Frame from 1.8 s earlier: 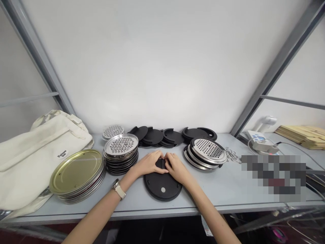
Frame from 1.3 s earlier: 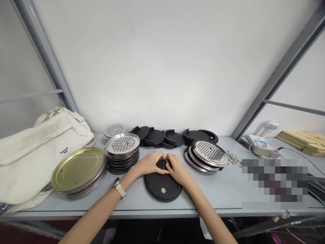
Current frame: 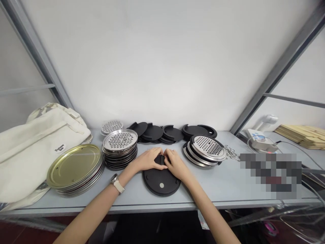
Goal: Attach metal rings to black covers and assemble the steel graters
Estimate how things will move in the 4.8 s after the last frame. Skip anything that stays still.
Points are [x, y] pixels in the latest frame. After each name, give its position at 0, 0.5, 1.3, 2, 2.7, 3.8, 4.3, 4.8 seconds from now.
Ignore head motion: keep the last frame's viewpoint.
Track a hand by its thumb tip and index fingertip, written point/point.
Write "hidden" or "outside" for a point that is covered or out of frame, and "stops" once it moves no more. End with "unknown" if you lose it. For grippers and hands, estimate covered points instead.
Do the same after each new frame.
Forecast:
round black cover with a pale dot: [161, 176] [161, 176] [162, 176] [162, 176] [161, 172] [163, 170] [162, 168] [159, 164]
left hand: [167, 168]/[163, 157] [167, 168]/[164, 157] [167, 167]/[164, 158] [167, 166]/[164, 157] [167, 167]/[168, 156] [167, 159]/[171, 157] [158, 157]/[167, 154] [153, 168]/[163, 154]
right hand: [167, 158]/[165, 160] [167, 158]/[165, 160] [167, 157]/[164, 159] [168, 157]/[165, 158] [169, 156]/[167, 157] [173, 154]/[172, 157] [177, 148]/[176, 149] [171, 151]/[169, 150]

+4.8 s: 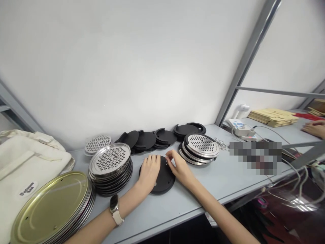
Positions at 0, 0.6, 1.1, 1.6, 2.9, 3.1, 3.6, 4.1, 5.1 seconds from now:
round black cover with a pale dot: [158, 175] [159, 177] [158, 177] [158, 176] [163, 177] [163, 177] [162, 178] [162, 183] [162, 184]
small metal ring: [167, 161] [163, 163] [161, 160] [160, 158] [163, 160] [164, 160] [162, 159] stops
left hand: [152, 180]/[161, 162] [162, 166]/[164, 163] [159, 162]/[160, 164] [156, 160]/[158, 162] [160, 164]/[162, 159] [163, 165]/[164, 162] [159, 161]/[160, 161] stops
right hand: [169, 158]/[166, 158] [166, 162]/[165, 164] [164, 164]/[163, 165] [166, 163]/[163, 162] [170, 158]/[166, 158] [168, 160]/[164, 160] [166, 161]/[165, 161] [162, 167]/[160, 161] [166, 162]/[163, 163]

